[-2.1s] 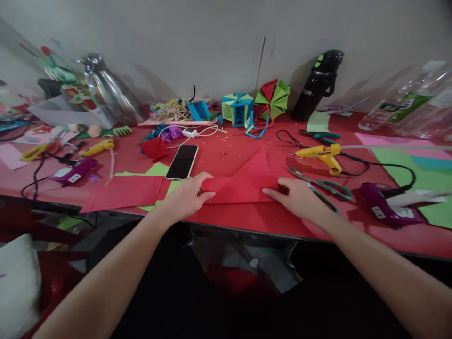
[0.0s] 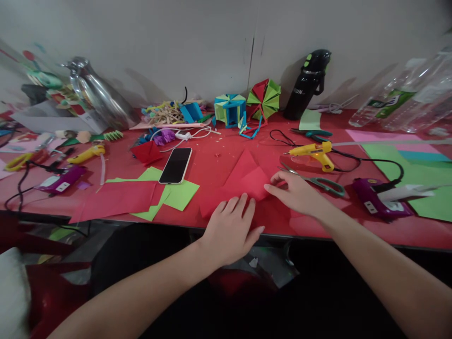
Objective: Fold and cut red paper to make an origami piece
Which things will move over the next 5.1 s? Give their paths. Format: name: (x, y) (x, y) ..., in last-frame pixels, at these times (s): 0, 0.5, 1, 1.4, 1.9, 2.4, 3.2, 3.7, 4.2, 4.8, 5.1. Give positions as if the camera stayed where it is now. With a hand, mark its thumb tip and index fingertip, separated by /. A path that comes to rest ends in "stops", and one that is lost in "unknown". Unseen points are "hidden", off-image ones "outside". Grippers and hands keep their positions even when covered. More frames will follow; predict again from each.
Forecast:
folded red paper sheet: (242, 184) (244, 192) (252, 223) (260, 226) (263, 224) (265, 223) (267, 225) (267, 225) (266, 222) (271, 197) (275, 201)
left hand: (262, 228)/(255, 201) (262, 229)/(268, 217) (232, 200)/(227, 201) (235, 210)/(229, 215) (235, 211)/(225, 223) (241, 213)/(228, 221) (238, 209)/(234, 220) (238, 210)/(235, 219) (235, 213)/(230, 214) (211, 186)/(209, 186) (214, 194)/(211, 195)
right hand: (267, 186)/(271, 187) (254, 183)/(256, 173) (250, 200)/(251, 188) (253, 195)/(262, 203) (259, 192)/(257, 190) (262, 188)/(263, 188) (256, 194)/(256, 188) (254, 198)/(259, 198) (258, 194)/(266, 195) (284, 169)/(283, 161) (279, 174)/(278, 165)

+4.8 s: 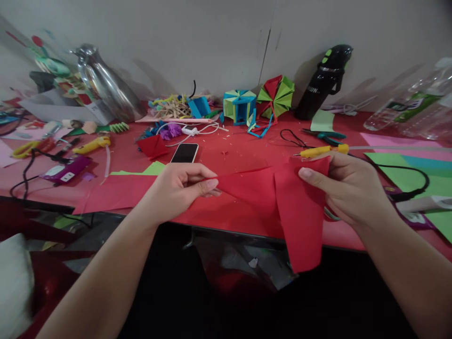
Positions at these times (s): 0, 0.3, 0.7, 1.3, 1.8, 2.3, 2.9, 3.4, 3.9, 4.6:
folded red paper sheet: (286, 201) (290, 205) (288, 217) (298, 220) (293, 223) (294, 226) (287, 229) (289, 236) (291, 237) (290, 267)
left hand: (221, 185)/(218, 185) (223, 193)/(219, 194) (240, 203)/(229, 206) (239, 202)/(228, 211) (242, 214)/(228, 222) (242, 217)/(249, 212) (256, 208)/(255, 212) (252, 207)/(247, 217) (250, 205)/(244, 213) (257, 203)/(255, 211)
right hand: (300, 171)/(299, 162) (295, 176)/(293, 166) (281, 186)/(280, 179) (279, 189)/(276, 176) (274, 194)/(284, 187) (279, 196)/(286, 188) (269, 198)/(281, 193) (281, 183)/(285, 196) (281, 189)/(282, 199) (252, 215)/(265, 222)

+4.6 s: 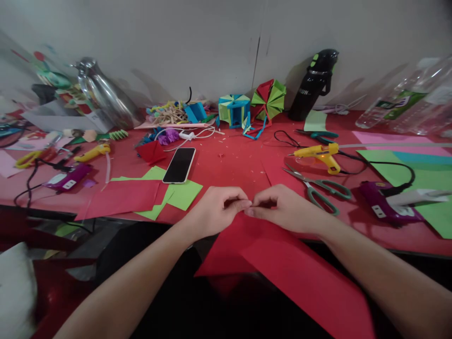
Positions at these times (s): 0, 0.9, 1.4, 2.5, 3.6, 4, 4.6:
folded red paper sheet: (282, 262) (230, 190) (235, 194) (244, 195) (230, 193) (224, 194) (230, 176)
left hand: (251, 203)/(249, 210) (212, 155)/(211, 159) (213, 170)/(209, 177) (212, 177)/(212, 181) (218, 168)/(219, 167) (213, 170)/(213, 170) (210, 156)/(208, 168)
right hand: (246, 214)/(259, 220) (276, 176)/(297, 185) (284, 176)/(286, 181) (298, 170)/(296, 173) (290, 179)/(289, 183) (275, 198)/(269, 163) (271, 188)/(276, 199)

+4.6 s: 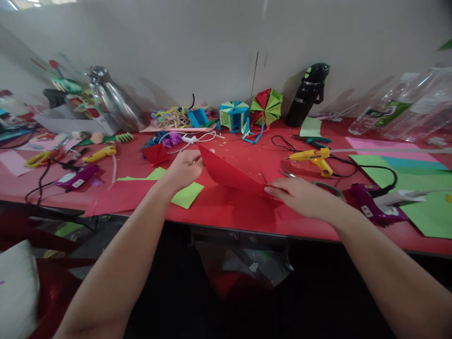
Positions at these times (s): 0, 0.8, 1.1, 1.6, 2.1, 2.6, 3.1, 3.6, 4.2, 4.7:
folded red paper sheet: (230, 176) (240, 187) (256, 191) (263, 200) (262, 201) (263, 200) (264, 201) (265, 201) (259, 174) (259, 175)
left hand: (211, 158)/(209, 169) (213, 153)/(219, 156) (246, 191)/(246, 178) (252, 188)/(256, 176) (254, 189)/(256, 174) (254, 190)/(255, 174) (258, 193)/(255, 174) (258, 193)/(255, 174) (253, 185)/(253, 171) (256, 190)/(252, 172)
right hand: (267, 188)/(272, 198) (262, 183)/(263, 194) (271, 190)/(267, 175) (268, 172)/(277, 178) (269, 179)/(283, 183) (274, 188)/(290, 200) (278, 205)/(298, 216) (285, 216)/(302, 231) (278, 189)/(286, 204) (275, 198)/(286, 213)

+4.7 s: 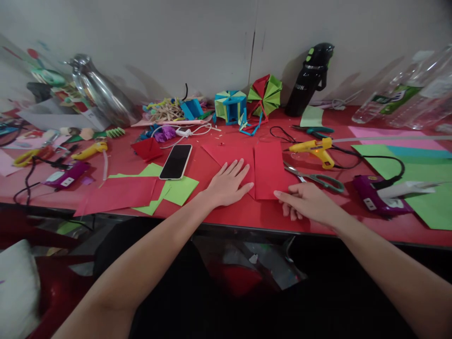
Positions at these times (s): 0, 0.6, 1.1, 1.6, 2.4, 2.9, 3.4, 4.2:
folded red paper sheet: (256, 169) (253, 165) (232, 177) (245, 164) (238, 172) (250, 207) (251, 205) (243, 203)
left hand: (253, 184)/(249, 166) (253, 189)/(249, 170) (261, 222)/(259, 195) (205, 152)/(203, 153) (215, 154)/(216, 157) (247, 175)/(242, 183) (248, 172)/(231, 187) (242, 172)/(223, 187)
right hand: (273, 193)/(285, 208) (294, 175)/(301, 168) (255, 179)/(257, 172) (263, 170)/(274, 167) (269, 163)/(265, 167) (261, 165)/(265, 180) (267, 159)/(277, 173) (269, 177)/(271, 178)

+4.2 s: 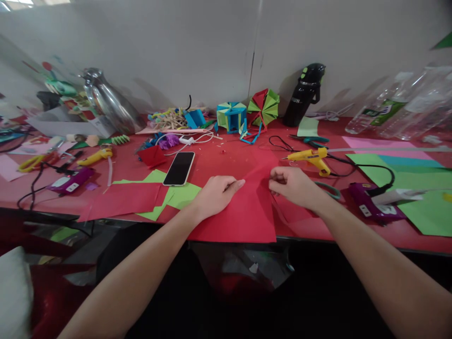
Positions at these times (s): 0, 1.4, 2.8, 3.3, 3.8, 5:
folded red paper sheet: (246, 209) (267, 216) (211, 137) (213, 151) (214, 150) (204, 155)
green-handled scissors: (327, 191) (327, 191) hidden (313, 193) (320, 174) (263, 200)
left hand: (245, 179)/(226, 193) (246, 181)/(246, 187) (226, 162)/(220, 158) (231, 170)/(227, 164) (234, 169)/(224, 160) (231, 160)/(226, 159)
right hand: (270, 184)/(272, 184) (271, 160)/(282, 173) unknown

